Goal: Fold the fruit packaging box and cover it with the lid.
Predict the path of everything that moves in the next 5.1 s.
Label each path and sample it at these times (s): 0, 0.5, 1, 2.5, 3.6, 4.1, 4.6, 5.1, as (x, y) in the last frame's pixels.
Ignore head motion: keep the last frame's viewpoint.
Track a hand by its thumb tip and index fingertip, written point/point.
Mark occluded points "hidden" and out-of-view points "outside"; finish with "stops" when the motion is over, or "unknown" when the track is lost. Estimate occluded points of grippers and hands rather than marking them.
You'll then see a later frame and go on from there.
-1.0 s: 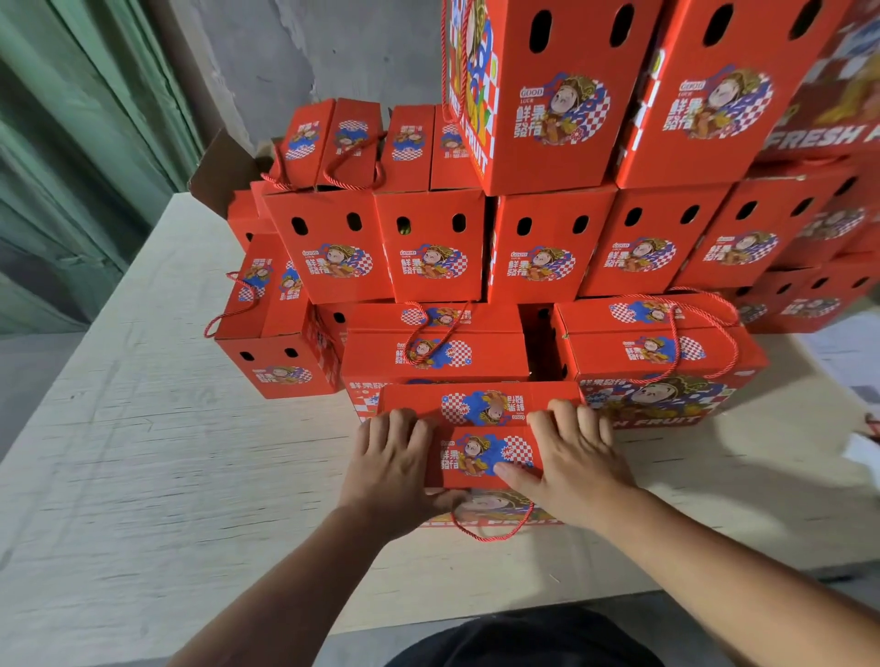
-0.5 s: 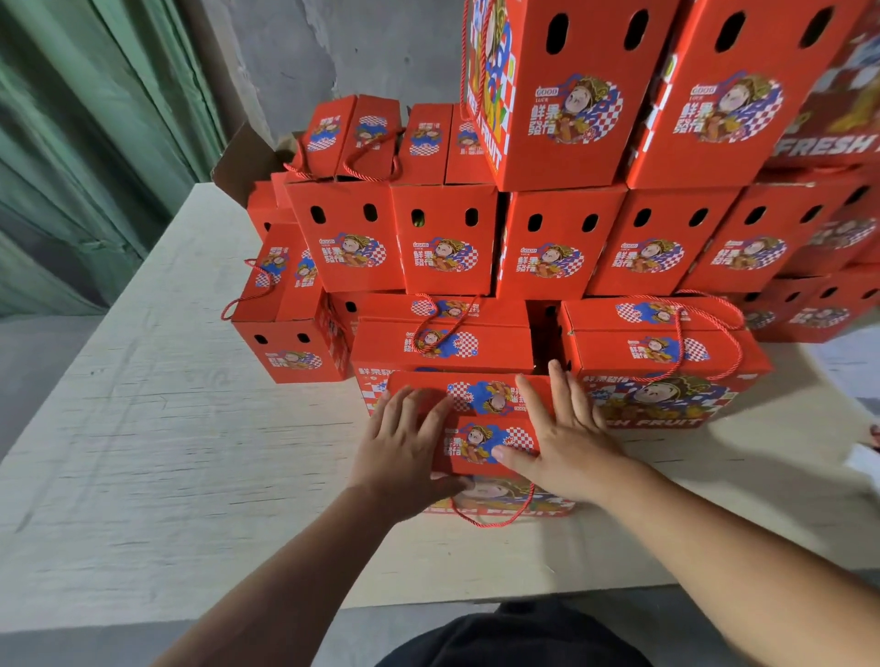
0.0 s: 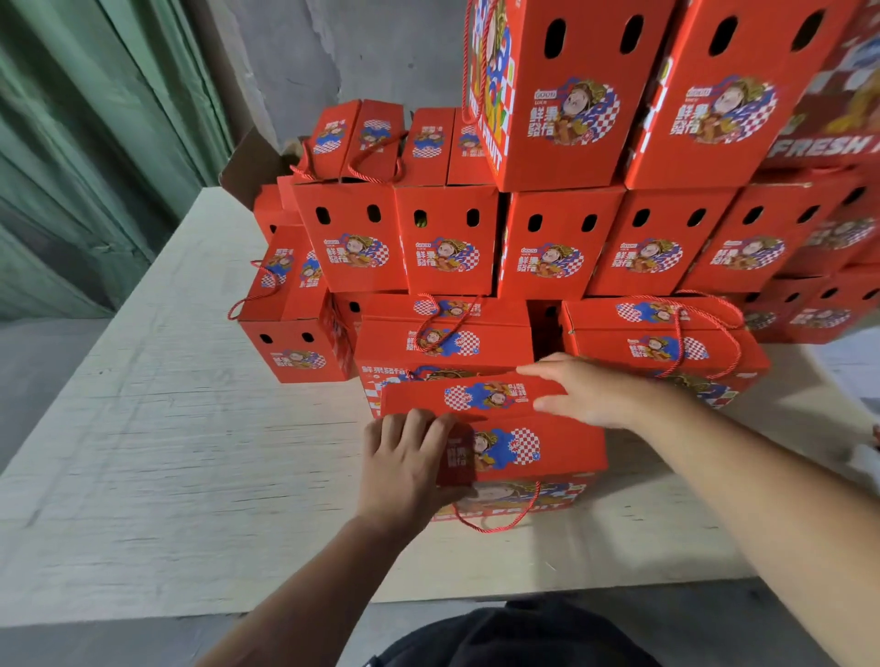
red fruit gift box with rope handles: (490, 441) (494, 443) (489, 437) (516, 461) (535, 455) (536, 455) (552, 476) (596, 475)
left hand: (471, 498)/(444, 423) (483, 500)/(447, 438) (483, 478)/(445, 392) (408, 416)/(414, 419) (440, 418)/(455, 424) (423, 403)/(441, 423) (504, 420)/(490, 436) (553, 376)/(533, 343)
right hand: (535, 402)/(518, 366) (533, 435)/(501, 368) (524, 385)/(514, 371) (616, 430)/(601, 436) (620, 437)/(607, 470) (595, 467)/(601, 474) (633, 419)/(640, 414) (631, 321)/(614, 338)

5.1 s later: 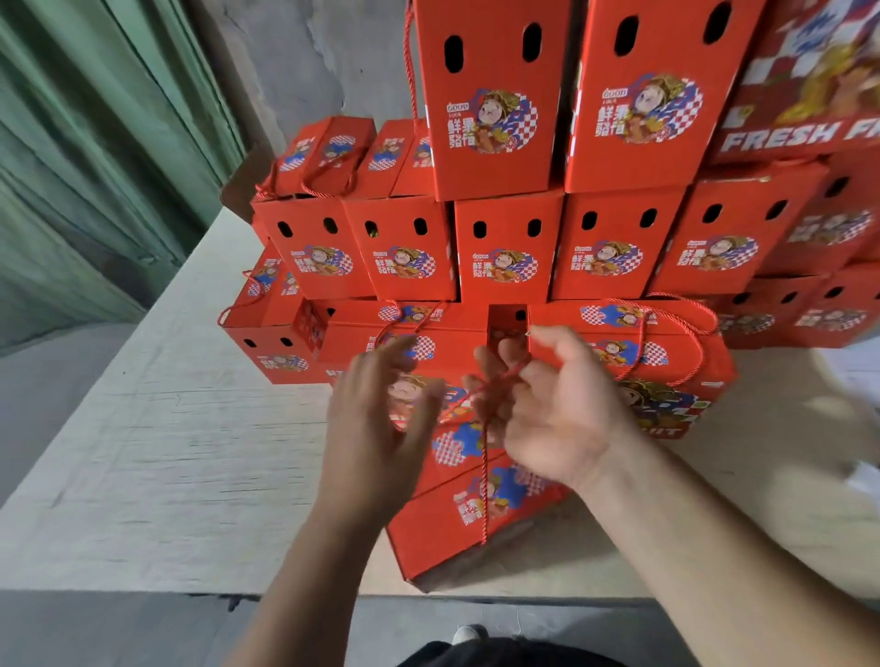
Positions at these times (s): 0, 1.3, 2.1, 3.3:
red fruit gift box with rope handles: (474, 481) (522, 442) (406, 303) (358, 268)
left hand: (434, 384)/(424, 351) (490, 502)/(456, 430) (372, 340)/(312, 286) (355, 317)/(333, 271)
right hand: (521, 330)/(499, 347) (556, 298)/(513, 274) (382, 248)/(398, 194) (362, 298)/(429, 259)

